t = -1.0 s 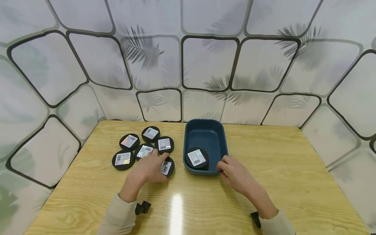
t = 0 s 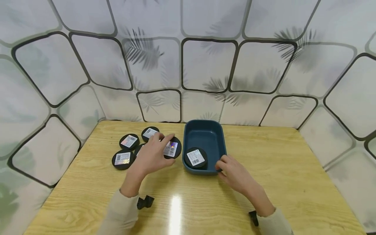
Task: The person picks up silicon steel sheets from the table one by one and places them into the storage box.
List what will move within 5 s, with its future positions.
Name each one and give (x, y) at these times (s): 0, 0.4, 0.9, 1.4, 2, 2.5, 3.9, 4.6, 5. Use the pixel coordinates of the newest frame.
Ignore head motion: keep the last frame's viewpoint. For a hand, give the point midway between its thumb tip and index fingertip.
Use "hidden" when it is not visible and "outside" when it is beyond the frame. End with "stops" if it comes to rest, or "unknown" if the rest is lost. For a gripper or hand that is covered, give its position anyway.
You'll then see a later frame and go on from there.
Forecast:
black round disc with label: (171, 148) (186, 145) (197, 141) (205, 139) (212, 144) (215, 148) (200, 134) (197, 136) (197, 137)
left hand: (174, 147) (190, 143) (202, 139) (208, 137) (215, 142) (218, 146) (202, 134) stops

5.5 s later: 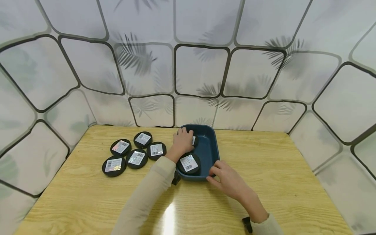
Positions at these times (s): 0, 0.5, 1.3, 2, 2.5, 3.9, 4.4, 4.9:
left hand: (193, 139) (193, 140) (182, 132) (163, 140) (159, 143) (153, 153) (153, 156) (152, 158)

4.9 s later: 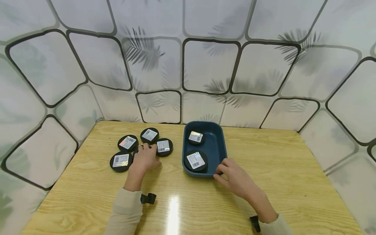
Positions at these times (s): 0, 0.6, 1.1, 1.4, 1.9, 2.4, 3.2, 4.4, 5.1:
left hand: (158, 155) (155, 152) (152, 151) (150, 151) (150, 153) (150, 153) (149, 153) (149, 149) (148, 145)

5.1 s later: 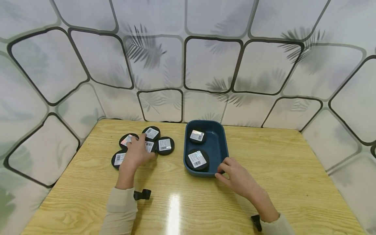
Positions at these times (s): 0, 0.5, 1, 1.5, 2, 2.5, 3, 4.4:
black round disc with label: (147, 146) (150, 143) (154, 142) (158, 142) (162, 142) (168, 140) (177, 134) (196, 129)
left hand: (149, 143) (151, 141) (156, 140) (161, 140) (164, 140) (170, 140) (179, 134) (199, 129)

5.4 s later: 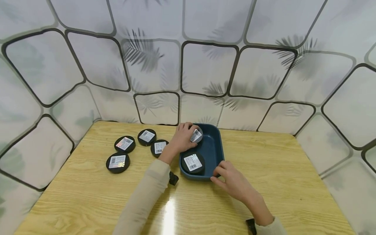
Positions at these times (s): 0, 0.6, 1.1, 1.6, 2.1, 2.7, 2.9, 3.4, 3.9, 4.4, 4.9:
left hand: (198, 136) (199, 134) (199, 134) (199, 134) (198, 135) (195, 132) (189, 130) (170, 136) (166, 141) (157, 139) (156, 141)

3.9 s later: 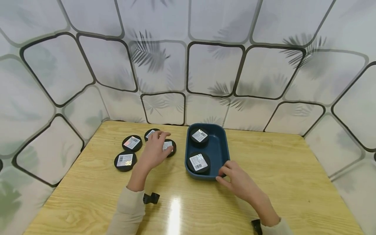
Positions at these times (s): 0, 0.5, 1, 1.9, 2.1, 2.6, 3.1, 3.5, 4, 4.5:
left hand: (171, 140) (163, 138) (162, 140) (160, 145) (160, 146) (160, 148) (161, 150) (163, 151) stops

